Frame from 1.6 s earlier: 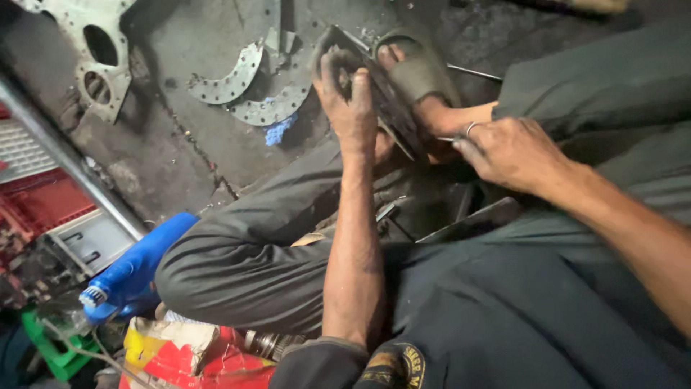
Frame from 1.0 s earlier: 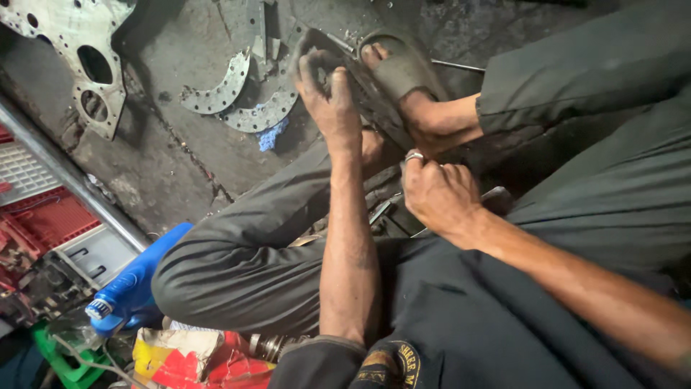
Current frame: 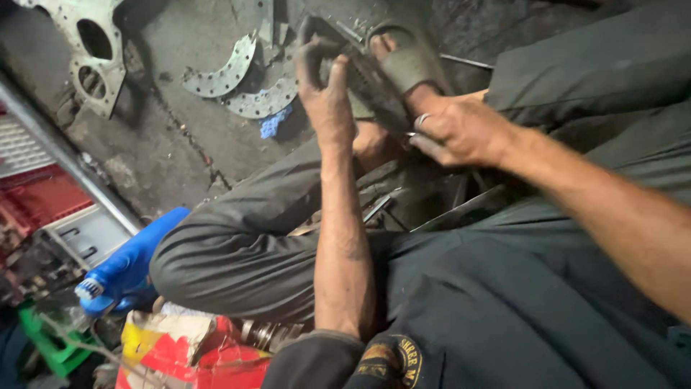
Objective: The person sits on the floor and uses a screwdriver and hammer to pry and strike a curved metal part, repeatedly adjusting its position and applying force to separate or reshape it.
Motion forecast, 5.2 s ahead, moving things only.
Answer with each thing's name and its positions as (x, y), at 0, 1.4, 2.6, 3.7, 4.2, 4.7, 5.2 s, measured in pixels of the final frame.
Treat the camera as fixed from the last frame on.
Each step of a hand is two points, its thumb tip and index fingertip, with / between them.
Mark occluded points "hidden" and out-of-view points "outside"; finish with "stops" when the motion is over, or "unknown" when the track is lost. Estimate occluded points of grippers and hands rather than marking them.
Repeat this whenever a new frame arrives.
round dark clutch disc: (358, 78) (362, 93) (362, 82) (362, 84) (361, 79) (355, 73) (363, 73)
small green screwdriver: (419, 136) (438, 160) hidden (430, 104) (435, 158) (432, 142) (430, 127)
left hand: (343, 62)/(334, 50) (331, 52)/(328, 40) (324, 32)/(314, 19) (328, 45)/(325, 33) (315, 23)/(309, 9) (311, 20)/(310, 8) (325, 16)/(320, 3)
right hand: (413, 143)/(430, 134) (434, 161)/(447, 157) (418, 152)/(425, 145) (426, 104)/(438, 99) (434, 158)/(440, 158) (417, 146)/(421, 148) (432, 130)/(443, 127)

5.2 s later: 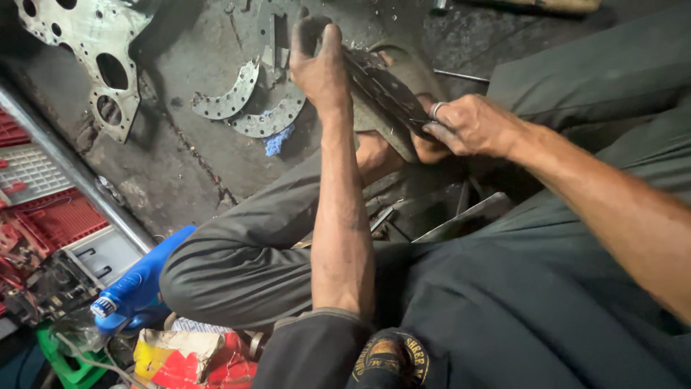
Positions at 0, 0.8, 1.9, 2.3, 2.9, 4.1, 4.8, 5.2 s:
round dark clutch disc: (365, 78) (366, 84) (345, 81) (348, 85) (349, 83) (342, 67) (347, 65) (345, 70)
small green screwdriver: (430, 124) (431, 119) outside stops
long flathead screwdriver: (483, 80) (483, 80) (490, 81) (504, 16) (494, 195) (444, 166) (442, 147) (447, 159)
left hand: (328, 25)/(324, 13) (325, 35)/(321, 25) (288, 32)/(285, 22) (295, 18)/(295, 16) (297, 21)/(299, 20) (290, 2)/outside (364, 75)/(333, 58) (341, 41)/(332, 55)
right hand: (432, 130)/(442, 127) (431, 126)/(442, 121) (502, 79)/(504, 77) (505, 22)/(506, 22) (507, 226)/(501, 187) (457, 171)/(455, 190) (446, 157)/(428, 159) (441, 162)/(454, 184)

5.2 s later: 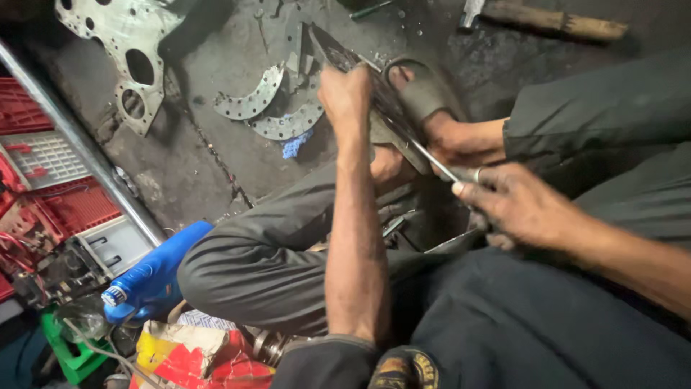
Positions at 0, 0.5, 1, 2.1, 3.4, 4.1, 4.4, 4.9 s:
round dark clutch disc: (363, 84) (356, 90) (360, 89) (362, 86) (365, 85) (364, 87) (360, 85) (343, 85)
long flathead screwdriver: (456, 182) (474, 139) (480, 176) (470, 164) (465, 177) (472, 196) (459, 184) (447, 165)
left hand: (361, 56)/(350, 68) (344, 75)/(343, 66) (340, 68)/(335, 59) (339, 59)/(346, 64) (348, 52)/(354, 71) (338, 48)/(347, 55) (328, 54)/(341, 60) (309, 50)/(321, 55)
right hand: (450, 183)/(460, 205) (483, 145)/(493, 158) (489, 177)/(491, 191) (464, 162)/(473, 176) (462, 172)/(466, 191) (476, 198)/(478, 220) (460, 187)/(457, 206) (438, 163)/(441, 167)

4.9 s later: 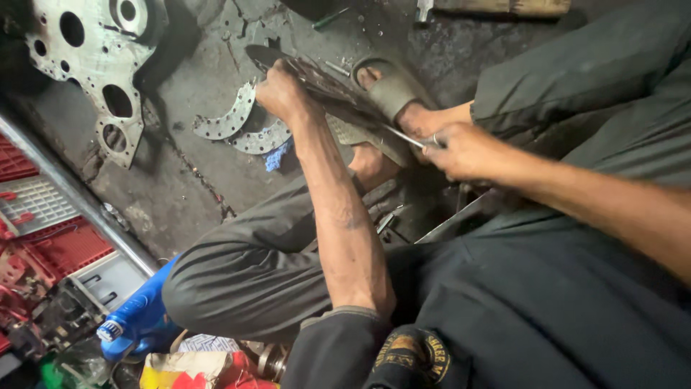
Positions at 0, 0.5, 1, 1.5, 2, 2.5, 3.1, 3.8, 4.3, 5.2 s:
round dark clutch disc: (318, 89) (314, 84) (313, 85) (313, 82) (309, 83) (285, 66) (346, 110) (351, 117) (352, 116) (356, 107)
long flathead screwdriver: (430, 149) (431, 91) (449, 156) (442, 159) (428, 151) (410, 108) (456, 166) (436, 210) (426, 212) (423, 194)
left hand: (281, 60)/(293, 64) (272, 60)/(283, 60) (271, 52)/(282, 62) (275, 51)/(283, 58) (273, 53)/(285, 56) (256, 81)/(265, 79) (312, 100)/(319, 88) (315, 88)/(311, 80) (319, 97)/(325, 88) (326, 71)/(326, 64)
right hand: (420, 147)/(425, 152) (431, 96)/(433, 97) (454, 160)/(468, 173) (441, 157)/(447, 173) (428, 150)/(431, 164) (413, 114)/(424, 120) (456, 173)/(471, 181) (436, 216)/(442, 226) (426, 215)/(426, 220) (425, 197)/(426, 207)

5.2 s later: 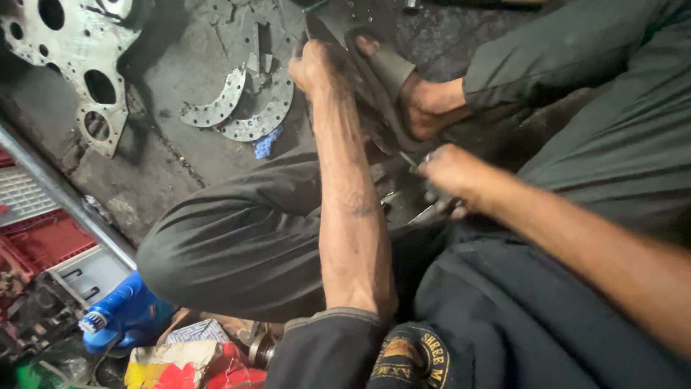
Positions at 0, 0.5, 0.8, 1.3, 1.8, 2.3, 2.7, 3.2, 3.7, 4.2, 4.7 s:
round dark clutch disc: (351, 84) (344, 84) (348, 78) (356, 83) (366, 76) (365, 63) (358, 60) (335, 62) (339, 71) (335, 62) (342, 57)
long flathead screwdriver: (419, 169) (402, 183) (403, 174) (448, 140) (446, 144) (445, 154) (452, 139) (460, 131) (495, 154) (478, 158) (436, 153)
left hand: (320, 46)/(320, 39) (312, 34)/(319, 31) (324, 38)/(330, 35) (327, 31)/(331, 31) (330, 20)/(322, 21) (411, 99)/(382, 80) (355, 80)/(346, 65) (322, 59)/(326, 61) (321, 53)/(312, 62) (326, 43)/(316, 54) (324, 43)/(313, 54)
right hand: (421, 171)/(423, 181) (414, 182)/(417, 192) (405, 175)/(412, 182) (440, 136)/(457, 146) (444, 139)/(455, 152) (442, 148)/(446, 148) (453, 143)/(463, 152) (463, 136)/(485, 151) (491, 167)/(492, 151) (482, 160)/(475, 159) (442, 152)/(438, 159)

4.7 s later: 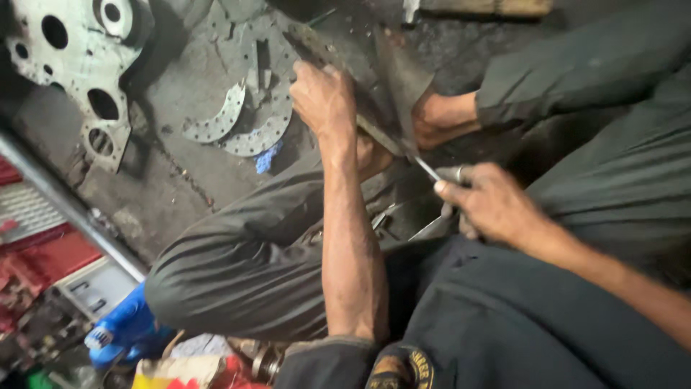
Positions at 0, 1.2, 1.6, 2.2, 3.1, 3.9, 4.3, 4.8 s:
long flathead screwdriver: (437, 179) (486, 180) (472, 186) (419, 159) (427, 186) (399, 191) (432, 181) (428, 183)
left hand: (326, 66)/(315, 75) (317, 73)/(312, 81) (315, 73)/(309, 80) (327, 76)/(321, 81) (338, 78)/(328, 80) stops
right hand: (443, 179)/(439, 185) (493, 180)/(494, 197) (477, 178)/(473, 191) (416, 151)/(425, 172) (427, 189)/(432, 203) (399, 190)/(402, 202) (437, 179)/(436, 183) (424, 186)/(428, 197)

